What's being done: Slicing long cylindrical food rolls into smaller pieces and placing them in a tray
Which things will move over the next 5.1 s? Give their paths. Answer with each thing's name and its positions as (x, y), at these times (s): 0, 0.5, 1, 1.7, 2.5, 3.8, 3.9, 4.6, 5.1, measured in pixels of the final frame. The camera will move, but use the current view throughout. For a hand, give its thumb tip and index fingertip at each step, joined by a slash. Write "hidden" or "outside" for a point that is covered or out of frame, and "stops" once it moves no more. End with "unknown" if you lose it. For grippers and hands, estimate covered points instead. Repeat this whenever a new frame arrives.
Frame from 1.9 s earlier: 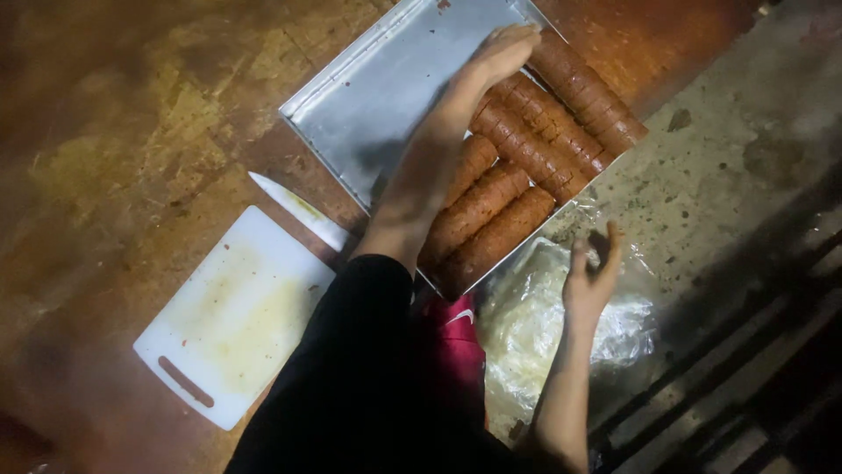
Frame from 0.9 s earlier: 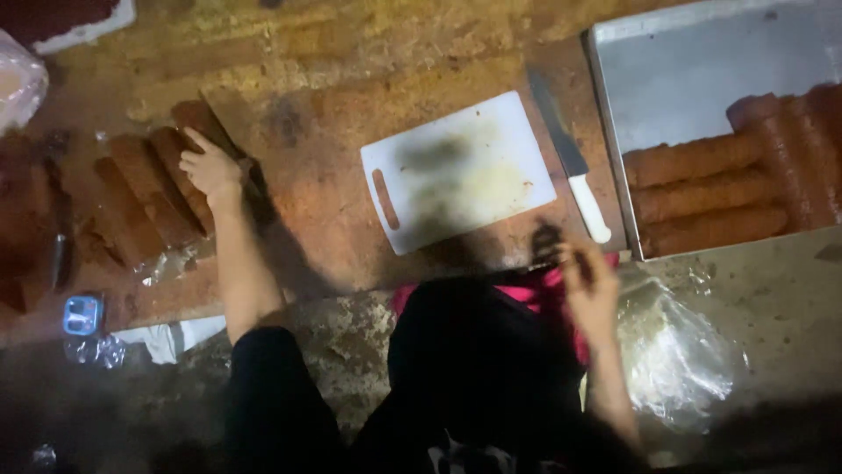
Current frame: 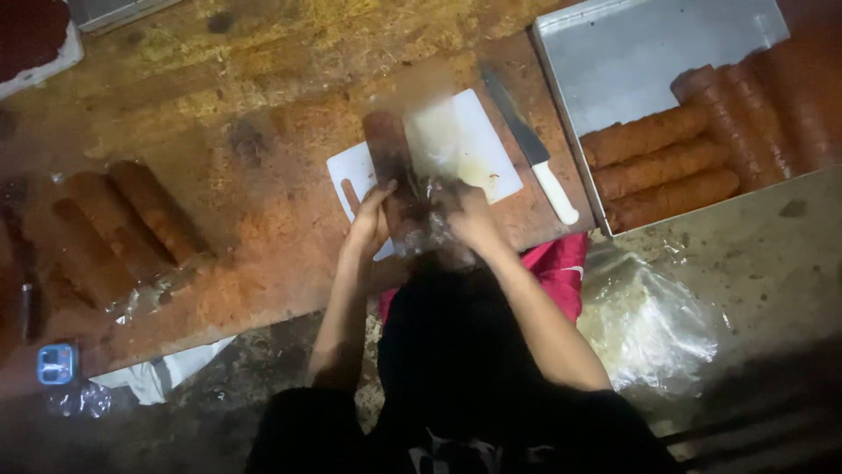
white-handled kitchen knife: (531, 147) (531, 147) (531, 147) (531, 147) (525, 164) (587, 220) (551, 225) (500, 180) (485, 178)
reddish-brown food roll: (395, 178) (416, 173) (438, 164) (452, 175) (435, 168) stops
clear plastic wrapper: (424, 178) (720, 161) (648, 314) hidden hidden hidden hidden hidden hidden
left hand: (396, 181)/(395, 170) (406, 149)/(409, 145) (451, 185)/(430, 143) (466, 193)/(448, 158) (456, 179)/(445, 146) (457, 165)/(457, 132) (463, 169)/(464, 140) (468, 169)/(464, 146) (470, 170)/(461, 151)
right hand: (429, 187)/(434, 187) (741, 209)/(749, 176) (625, 344)/(617, 338) (601, 223)/(598, 221) (528, 206)/(534, 199) (581, 263)/(591, 242) (552, 270)/(558, 257) (511, 233)/(513, 204) (497, 234)/(495, 204)

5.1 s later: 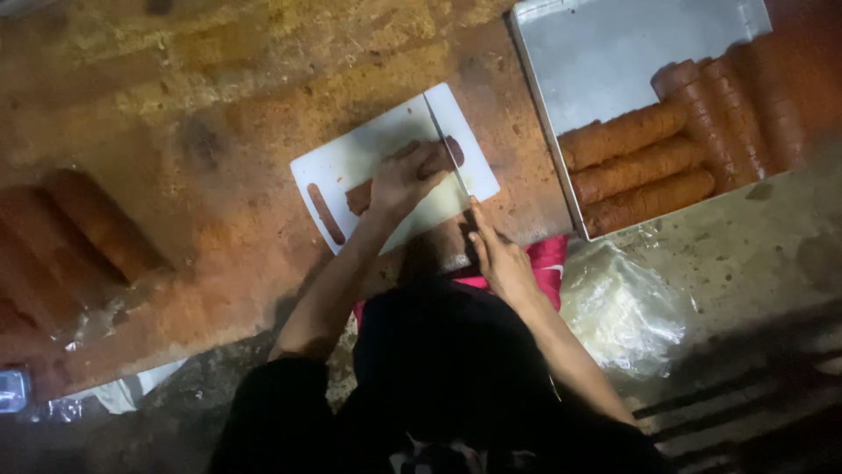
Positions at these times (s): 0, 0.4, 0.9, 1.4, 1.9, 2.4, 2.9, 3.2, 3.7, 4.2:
white-handled kitchen knife: (462, 182) (450, 145) (458, 179) (465, 190) (477, 226) (467, 215) (427, 140) (455, 190) (457, 194) (456, 202)
right hand: (475, 240)/(473, 208) (458, 206)/(459, 165) (466, 221)/(463, 184) (471, 231)/(469, 194) (495, 286)/(490, 244) (486, 277)/(478, 235) (444, 200)/(438, 157) (469, 248)/(462, 198) (470, 245)/(465, 202) (464, 250)/(461, 208)

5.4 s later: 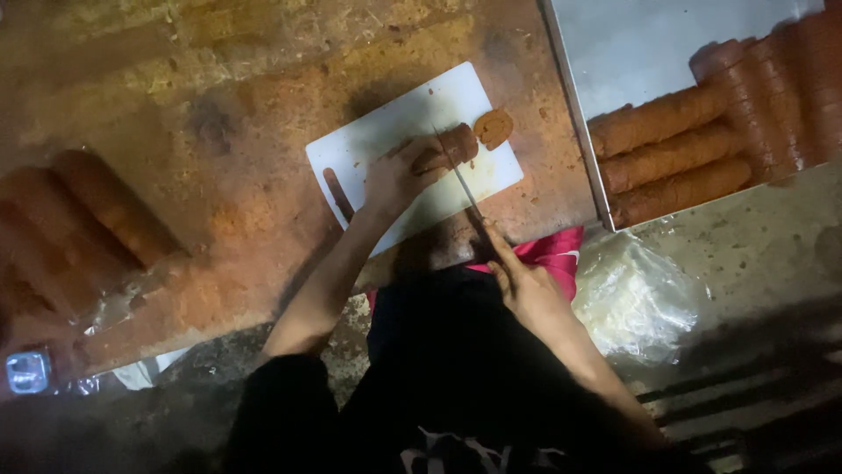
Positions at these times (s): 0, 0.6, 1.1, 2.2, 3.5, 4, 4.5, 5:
white-handled kitchen knife: (476, 208) (464, 185) (464, 189) (450, 168) (468, 221) (447, 179) (449, 186) (458, 205)
left hand: (440, 169)/(439, 146) (443, 169)/(437, 141) (441, 170)/(437, 144) (443, 167)/(439, 142) (433, 180)/(428, 156) (431, 178)/(427, 150) stops
right hand: (488, 268)/(482, 222) (479, 243)/(471, 199) (480, 243)/(473, 198) (454, 212)/(455, 171) (490, 288)/(481, 243) (461, 230)/(455, 191) (461, 235)/(455, 194) (465, 258)/(464, 218)

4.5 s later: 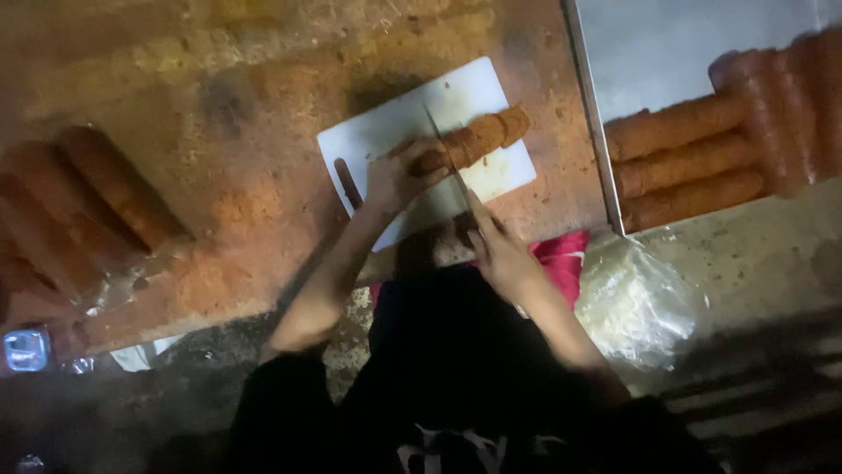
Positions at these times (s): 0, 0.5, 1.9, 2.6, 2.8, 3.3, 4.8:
white-handled kitchen knife: (462, 184) (469, 204) (460, 213) (426, 144) (450, 194) (453, 203) (443, 206)
left hand: (442, 173)/(439, 145) (446, 174)/(435, 147) (433, 182)/(426, 151) (432, 175)/(433, 151) (436, 176)/(429, 153) (439, 179)/(430, 150) (422, 194)/(420, 160)
right hand: (471, 235)/(467, 193) (474, 257)/(474, 217) (476, 278)/(470, 231) (438, 201)/(436, 162) (455, 244)/(452, 200) (458, 249)/(457, 204) (452, 267)/(446, 222)

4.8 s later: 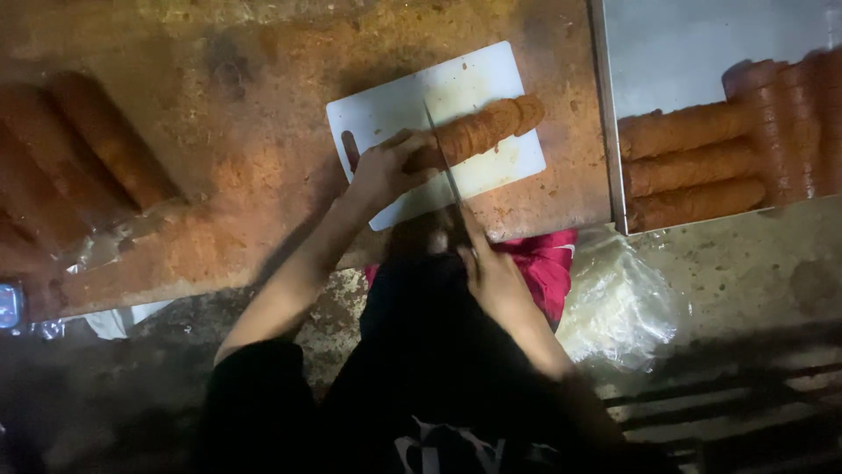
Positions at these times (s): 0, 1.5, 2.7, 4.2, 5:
white-handled kitchen knife: (455, 188) (461, 225) (445, 203) (393, 129) (450, 222)
left hand: (431, 176)/(433, 141) (429, 180)/(428, 140) (424, 167)/(416, 142) (393, 178)/(414, 157) (405, 175)/(398, 147)
right hand: (458, 251)/(457, 204) (478, 289)/(472, 243) (454, 254)/(453, 224) (408, 183)/(402, 143) (457, 283)/(459, 248)

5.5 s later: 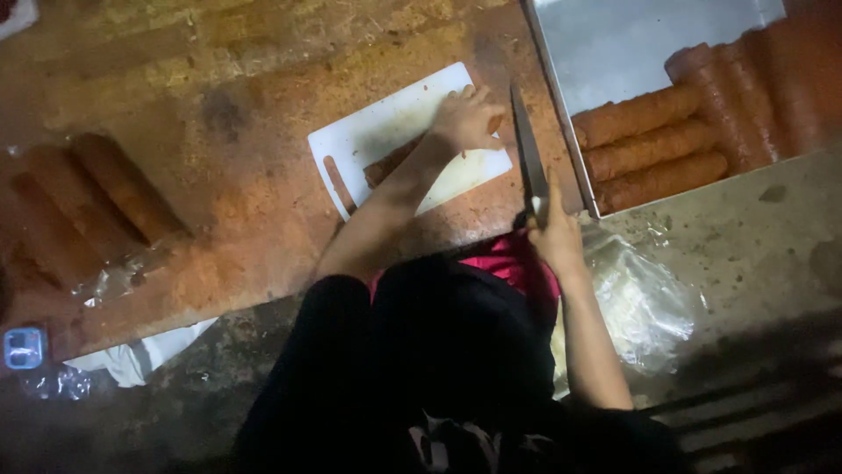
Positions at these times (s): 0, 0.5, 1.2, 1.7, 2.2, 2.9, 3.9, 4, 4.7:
reddish-brown food roll: (429, 150) (423, 149) (417, 159) (579, 44) (559, 67) (567, 60) stops
reddish-brown food roll: (86, 204) (86, 204) (86, 204) (86, 204) (86, 204) (68, 208) (420, 185) (420, 192) (460, 180)
clear plastic wrapper: hidden hidden hidden hidden hidden (72, 215) (424, 182) (420, 203) (620, 217)
left hand: (504, 150)/(504, 117) (472, 118)/(463, 91) (404, 204)/(381, 161) (541, 5)/outside (544, 45)/(566, 22) (113, 215)/(39, 209) (413, 238)/(378, 173) (418, 228)/(381, 177) (464, 199)/(459, 178)
right hand: (534, 228)/(553, 168) (480, 152)/(476, 95) (452, 167)/(449, 120) (574, 115)/(625, 79) (571, 125)/(587, 107) (507, 240)/(505, 225) (404, 191)/(428, 169) (416, 186)/(435, 168) (717, 217)/(709, 198)

